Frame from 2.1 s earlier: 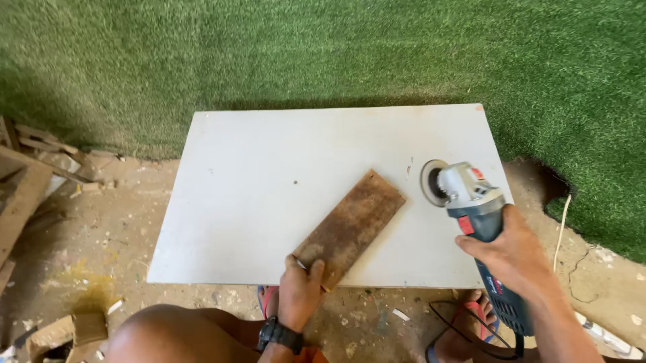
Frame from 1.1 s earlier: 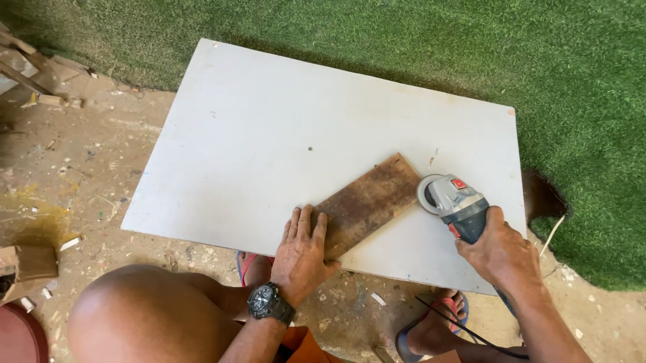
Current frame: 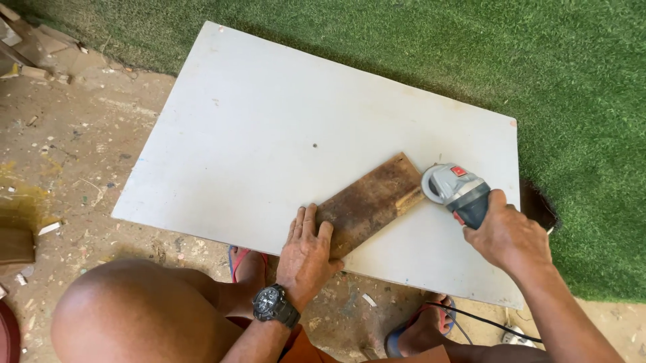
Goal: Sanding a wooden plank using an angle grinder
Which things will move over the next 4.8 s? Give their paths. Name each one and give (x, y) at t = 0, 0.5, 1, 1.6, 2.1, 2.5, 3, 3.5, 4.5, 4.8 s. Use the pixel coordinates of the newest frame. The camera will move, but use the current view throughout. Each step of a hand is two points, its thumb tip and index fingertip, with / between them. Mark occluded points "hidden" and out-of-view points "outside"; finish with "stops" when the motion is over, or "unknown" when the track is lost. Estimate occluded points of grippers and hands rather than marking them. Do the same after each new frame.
angle grinder: (477, 214) (472, 215) (468, 228) (466, 205) (451, 203) (442, 219) (452, 212) (435, 209) (448, 189) (444, 182)
right hand: (468, 233)/(495, 206) (462, 237)/(487, 206) (453, 244)/(483, 218) (457, 224)/(483, 197) (443, 224)/(465, 195) (434, 241)/(455, 206) (444, 233)/(466, 202) (426, 233)/(443, 197) (439, 214)/(461, 181) (437, 204)/(457, 173)

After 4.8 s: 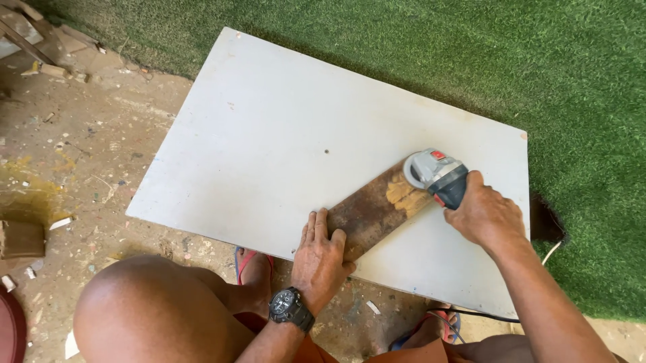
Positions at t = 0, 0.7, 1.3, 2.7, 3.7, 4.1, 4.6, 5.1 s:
angle grinder: (459, 194) (448, 198) (442, 194) (451, 188) (467, 196) (464, 198) (458, 207) (465, 223)
right hand: (451, 216)/(472, 186) (440, 222)/(461, 187) (430, 213)/(454, 184) (441, 211)/(462, 178) (453, 213)/(480, 184) (450, 218)/(472, 186) (445, 227)/(467, 194) (452, 242)/(475, 208)

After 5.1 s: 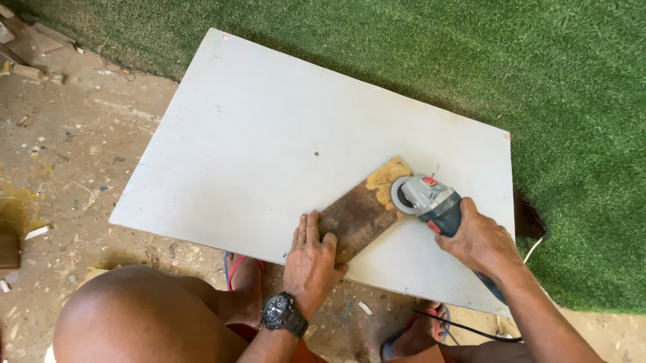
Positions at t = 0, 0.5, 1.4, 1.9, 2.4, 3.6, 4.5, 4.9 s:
angle grinder: (451, 223) (451, 227) (470, 229) (475, 231) (464, 235) (451, 210) (456, 209) (425, 200)
right hand: (439, 242)/(461, 208) (438, 249)/(458, 215) (456, 244)/(483, 218) (460, 244)/(490, 218) (451, 255)/(475, 223) (438, 230)/(461, 194) (444, 227)/(468, 198) (416, 222)/(434, 186)

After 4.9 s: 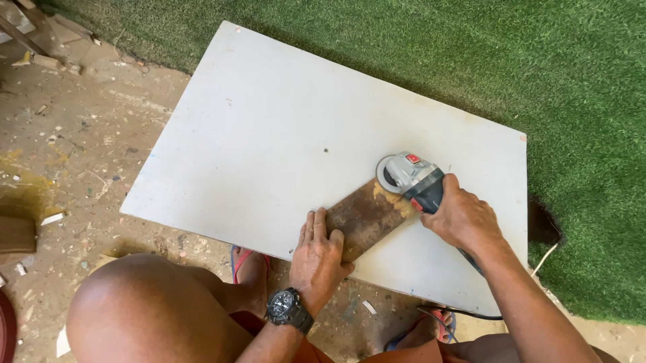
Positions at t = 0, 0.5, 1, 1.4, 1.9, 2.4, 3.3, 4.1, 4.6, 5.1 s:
angle grinder: (436, 199) (424, 206) (464, 233) (472, 222) (467, 231) (460, 231) (440, 217) (451, 194) (450, 194) (444, 227)
right hand: (426, 221)/(446, 185) (418, 230)/(432, 195) (451, 255)/(474, 221) (458, 242)/(485, 211) (456, 251)/(477, 221) (448, 252)/(471, 223) (429, 240)/(450, 205) (441, 217)/(462, 186) (441, 212)/(461, 187) (438, 252)/(453, 217)

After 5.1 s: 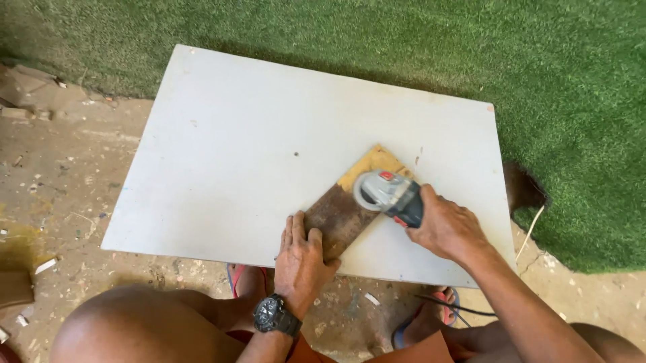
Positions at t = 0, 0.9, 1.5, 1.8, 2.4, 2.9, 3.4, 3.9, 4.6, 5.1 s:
wooden plank: (348, 205) (349, 207) (350, 206) (349, 204) (349, 206) (349, 206) (359, 225) (400, 264) (391, 269) (352, 195)
angle grinder: (415, 210) (450, 216) (433, 206) (435, 205) (462, 197) (465, 197) (518, 207) (594, 247) (622, 265) (592, 253)
left hand: (332, 262)/(315, 243) (333, 263)/(317, 244) (335, 264)/(316, 245) (333, 263)/(316, 241) (333, 263)/(316, 243) (332, 264)/(316, 244) (352, 287)/(325, 261) (361, 296)/(376, 272) (338, 254)/(396, 219) (328, 234)/(311, 169)
right hand: (413, 235)/(423, 199) (440, 238)/(460, 207) (424, 226)/(444, 193) (427, 224)/(446, 192) (449, 215)/(475, 185) (452, 215)/(476, 187) (489, 204)/(519, 177) (584, 233)/(600, 224) (611, 251)/(628, 241) (575, 244)/(593, 231)

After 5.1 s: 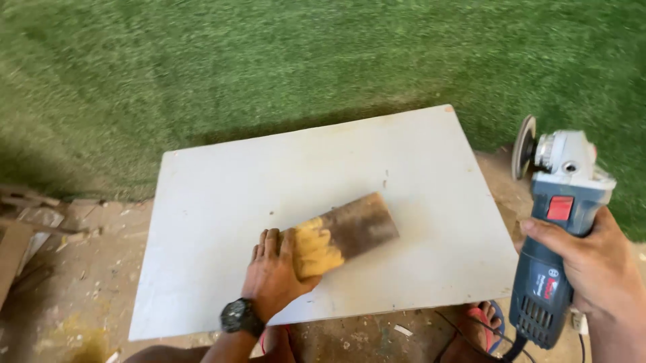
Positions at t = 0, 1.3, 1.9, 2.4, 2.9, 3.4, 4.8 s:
wooden plank: (331, 237) (345, 240) stops
angle grinder: (557, 232) (436, 229) (440, 230) (422, 243) (422, 237) (426, 212) (423, 213)
left hand: (320, 279)/(287, 226) (349, 292)/(307, 253) (346, 292)/(305, 253) (346, 292)/(306, 254) (345, 292)/(304, 253) (349, 292)/(308, 253) (351, 293)/(310, 253)
right hand: (534, 228)/(553, 208) (423, 247)/(447, 217) (430, 250)/(452, 219) (411, 264)/(430, 230) (413, 260)/(428, 224) (417, 233)/(434, 199) (413, 232)/(429, 195)

